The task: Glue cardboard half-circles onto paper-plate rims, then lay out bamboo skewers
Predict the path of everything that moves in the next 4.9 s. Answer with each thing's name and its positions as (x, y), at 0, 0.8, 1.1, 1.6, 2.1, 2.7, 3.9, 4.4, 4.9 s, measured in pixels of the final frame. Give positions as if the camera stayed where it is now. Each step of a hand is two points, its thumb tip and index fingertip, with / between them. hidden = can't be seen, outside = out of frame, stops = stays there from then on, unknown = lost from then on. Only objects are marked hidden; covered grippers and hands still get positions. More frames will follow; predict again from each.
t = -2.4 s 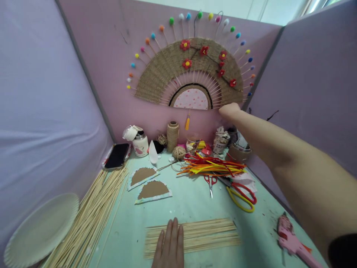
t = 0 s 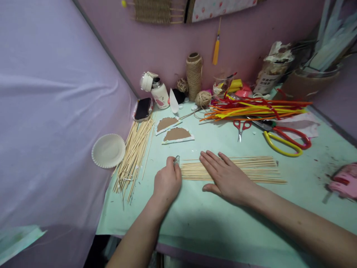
row of bamboo skewers: (230, 170) (223, 168) (225, 170) (223, 172) (218, 171) (222, 171) stops
clear plastic protractor: (177, 161) (177, 159) (175, 160) (176, 162) (170, 161) stops
left hand: (175, 164)/(174, 162) (174, 162)/(174, 160) (173, 163)/(172, 160) (172, 165)/(172, 162) (166, 162)/(167, 159) (169, 165)/(169, 162) stops
right hand: (202, 187)/(197, 157) (277, 155)/(268, 140) (277, 154)/(272, 142) (263, 164)/(267, 149) (246, 165)/(260, 143) (212, 191)/(212, 156) (210, 197)/(208, 161) (224, 175)/(221, 166) (219, 179)/(215, 166)

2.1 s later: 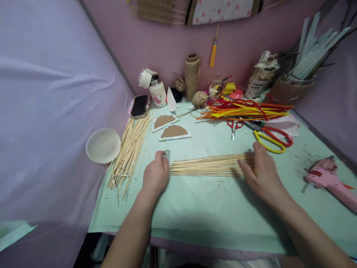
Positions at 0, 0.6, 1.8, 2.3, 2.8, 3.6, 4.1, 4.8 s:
right hand: (238, 160)/(251, 139) (208, 185)/(208, 152) (205, 190)/(204, 156) (219, 169)/(216, 161) (214, 173)/(210, 161) (211, 159)/(210, 162) (211, 156)/(211, 160) (208, 156)/(207, 159)

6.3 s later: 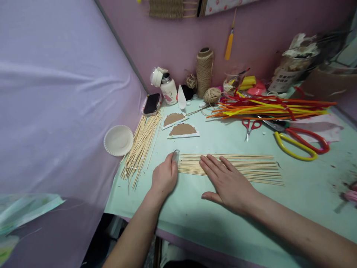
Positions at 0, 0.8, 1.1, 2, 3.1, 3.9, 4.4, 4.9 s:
right hand: (201, 194)/(199, 162) (205, 186)/(207, 154) unknown

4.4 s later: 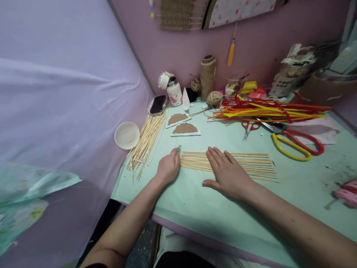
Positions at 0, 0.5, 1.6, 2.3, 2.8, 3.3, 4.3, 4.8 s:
clear plastic protractor: (179, 151) (180, 150) (166, 149) stops
left hand: (177, 154)/(178, 150) (177, 155)/(177, 150) (164, 149)/(157, 149) (218, 183)/(207, 152) stops

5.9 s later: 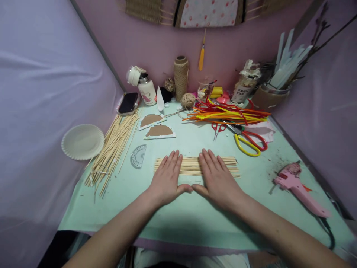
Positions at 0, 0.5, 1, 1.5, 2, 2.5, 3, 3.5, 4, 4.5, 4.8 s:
clear plastic protractor: (138, 156) (138, 156) (138, 156) (138, 156) (139, 155) (149, 158) (151, 157) (154, 158) (153, 157) (153, 157) (139, 159)
left hand: (191, 185)/(182, 155) (192, 185)/(183, 156) (194, 191)/(182, 157) (178, 172)/(171, 150) (141, 158)/(132, 153) (146, 160)/(144, 157) (150, 161)/(147, 159) (152, 162)/(149, 159) (152, 162)/(150, 159) (150, 162)/(148, 158) (137, 163)/(136, 159)
right hand: (192, 183)/(198, 156) (194, 186)/(201, 157) (188, 181)/(188, 156) (187, 182)/(187, 156) (187, 183)/(187, 156) (187, 181)/(187, 156) (187, 182)/(188, 156) (186, 182)/(188, 154) (183, 184)/(186, 153) (184, 184)/(185, 155) (184, 184)/(185, 156)

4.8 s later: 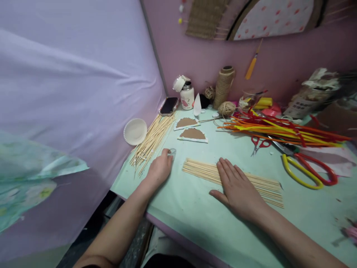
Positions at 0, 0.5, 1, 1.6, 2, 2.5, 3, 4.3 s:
clear plastic protractor: (172, 153) (184, 155) (185, 155) (185, 156) (186, 155) (186, 155) (186, 155) (172, 152)
left hand: (171, 156)/(170, 152) (183, 160)/(181, 158) (184, 160)/(182, 158) (184, 159)/(183, 158) (185, 159)/(182, 158) (185, 159)/(183, 158) (186, 159)/(183, 157) (223, 198)/(216, 161)

